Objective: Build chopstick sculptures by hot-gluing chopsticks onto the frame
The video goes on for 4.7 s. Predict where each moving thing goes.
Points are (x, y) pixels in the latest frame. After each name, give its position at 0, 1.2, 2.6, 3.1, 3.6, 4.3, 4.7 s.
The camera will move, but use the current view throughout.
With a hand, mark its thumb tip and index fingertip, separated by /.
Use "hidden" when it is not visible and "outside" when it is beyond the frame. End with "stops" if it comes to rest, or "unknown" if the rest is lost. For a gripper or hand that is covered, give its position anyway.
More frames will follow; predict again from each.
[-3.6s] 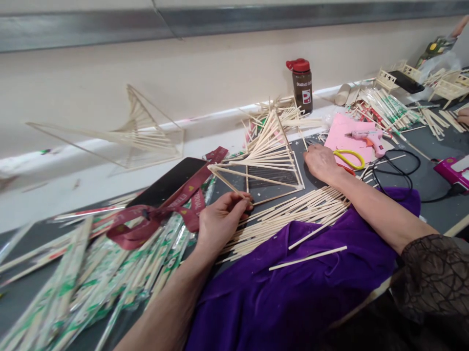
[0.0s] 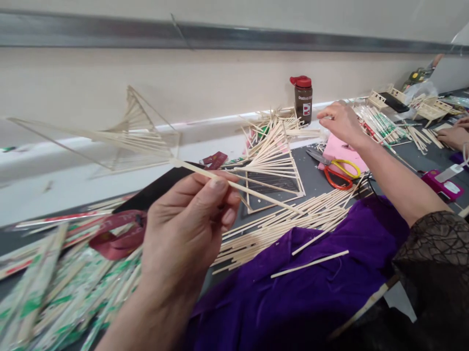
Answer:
bare wooden chopstick: (236, 186) (242, 146) (261, 169) (257, 169) (250, 166) (241, 172) (205, 177)
left hand: (233, 177)/(234, 181) (197, 164)/(193, 159) unknown
right hand: (323, 120)/(319, 124) (279, 153)/(283, 165) (283, 164)/(287, 174) (283, 168)/(288, 175) (285, 169)/(280, 179) (262, 184)/(256, 193) (262, 202)/(259, 210)

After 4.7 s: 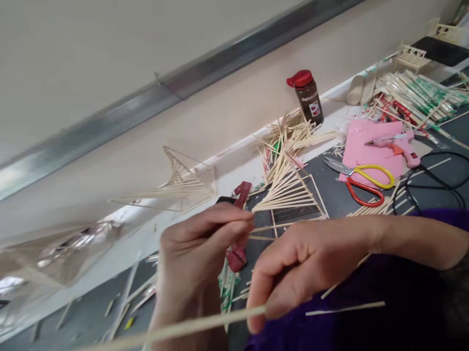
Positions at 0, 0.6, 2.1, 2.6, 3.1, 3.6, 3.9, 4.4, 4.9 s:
bare wooden chopstick: (191, 327) hidden (281, 211) (283, 211) (283, 211) (282, 210) (283, 211) (283, 214) (280, 215)
left hand: (253, 218)/(250, 221) (312, 126)/(321, 122) (252, 226)/(245, 216) (250, 222)/(249, 218) (251, 223)/(247, 216) (251, 222)/(249, 217) (251, 223)/(248, 216) (249, 226)/(247, 220) (250, 227)/(245, 221)
right hand: (263, 328)/(261, 342) outside (310, 204)/(311, 211) (314, 207)/(312, 213) (312, 209)/(310, 213) (313, 208)/(309, 213) (311, 207)/(310, 211) (311, 214)/(306, 218) (305, 215)/(306, 221)

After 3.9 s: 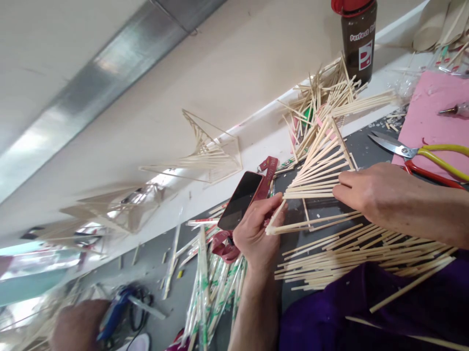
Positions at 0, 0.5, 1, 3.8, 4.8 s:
right hand: (355, 195)/(352, 199) (354, 203)/(349, 208) (348, 204)/(349, 212) (367, 195)/(369, 203) (364, 196)/(365, 202)

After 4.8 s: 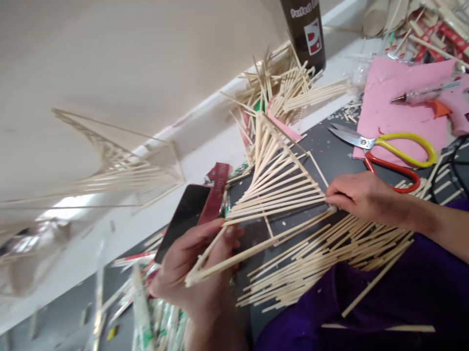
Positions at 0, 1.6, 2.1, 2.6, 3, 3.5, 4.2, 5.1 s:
right hand: (331, 197)/(333, 203) (328, 198)/(327, 203) (328, 197)/(327, 203) (326, 197)/(327, 203) (324, 198)/(324, 203) (324, 197)/(326, 204) (325, 199)/(324, 204) (327, 194)/(334, 207)

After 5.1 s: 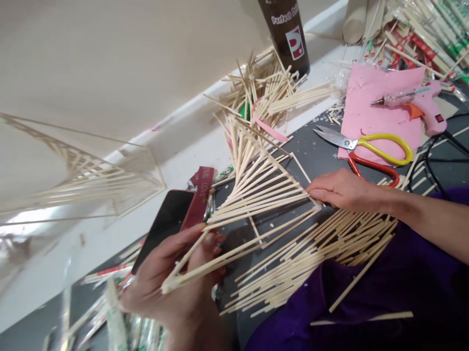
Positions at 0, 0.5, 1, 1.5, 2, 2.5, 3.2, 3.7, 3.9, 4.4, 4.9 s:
bare wooden chopstick: (256, 212) (257, 213) (266, 213) (266, 214) (258, 214) (257, 211) (258, 209) (264, 205) (264, 206) (219, 222) (212, 222)
left hand: (216, 230)/(195, 225) (216, 230)/(196, 224) (213, 234)/(204, 228) (212, 235)/(207, 229) (211, 229)/(199, 225) (214, 227)/(198, 224) (219, 226)/(205, 222) (219, 229)/(211, 219) (221, 228)/(212, 218) (221, 230)/(218, 218) (215, 229)/(213, 217)
right hand: (310, 195)/(318, 207) (312, 194)/(315, 206) (311, 196)/(317, 207) (310, 198)/(317, 208) (310, 195)/(311, 206) (316, 198)/(314, 207) (314, 204)/(304, 191) (313, 201)/(306, 192) (316, 201)/(311, 189) (225, 226)/(229, 222) (203, 225)/(220, 225)

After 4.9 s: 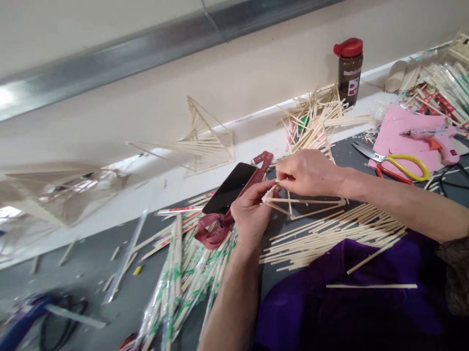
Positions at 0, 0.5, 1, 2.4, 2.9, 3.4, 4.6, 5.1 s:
bare wooden chopstick: (278, 181) (289, 164) (256, 186) (301, 190) stops
left hand: (276, 188)/(274, 181) (249, 183)/(243, 173) (254, 186)/(245, 180) (267, 193)/(263, 188) (269, 195)/(267, 189) (270, 193)/(268, 187) (271, 192)/(267, 188) (272, 190)/(265, 183)
right hand: (281, 177)/(285, 183) (294, 162)/(289, 170) unknown

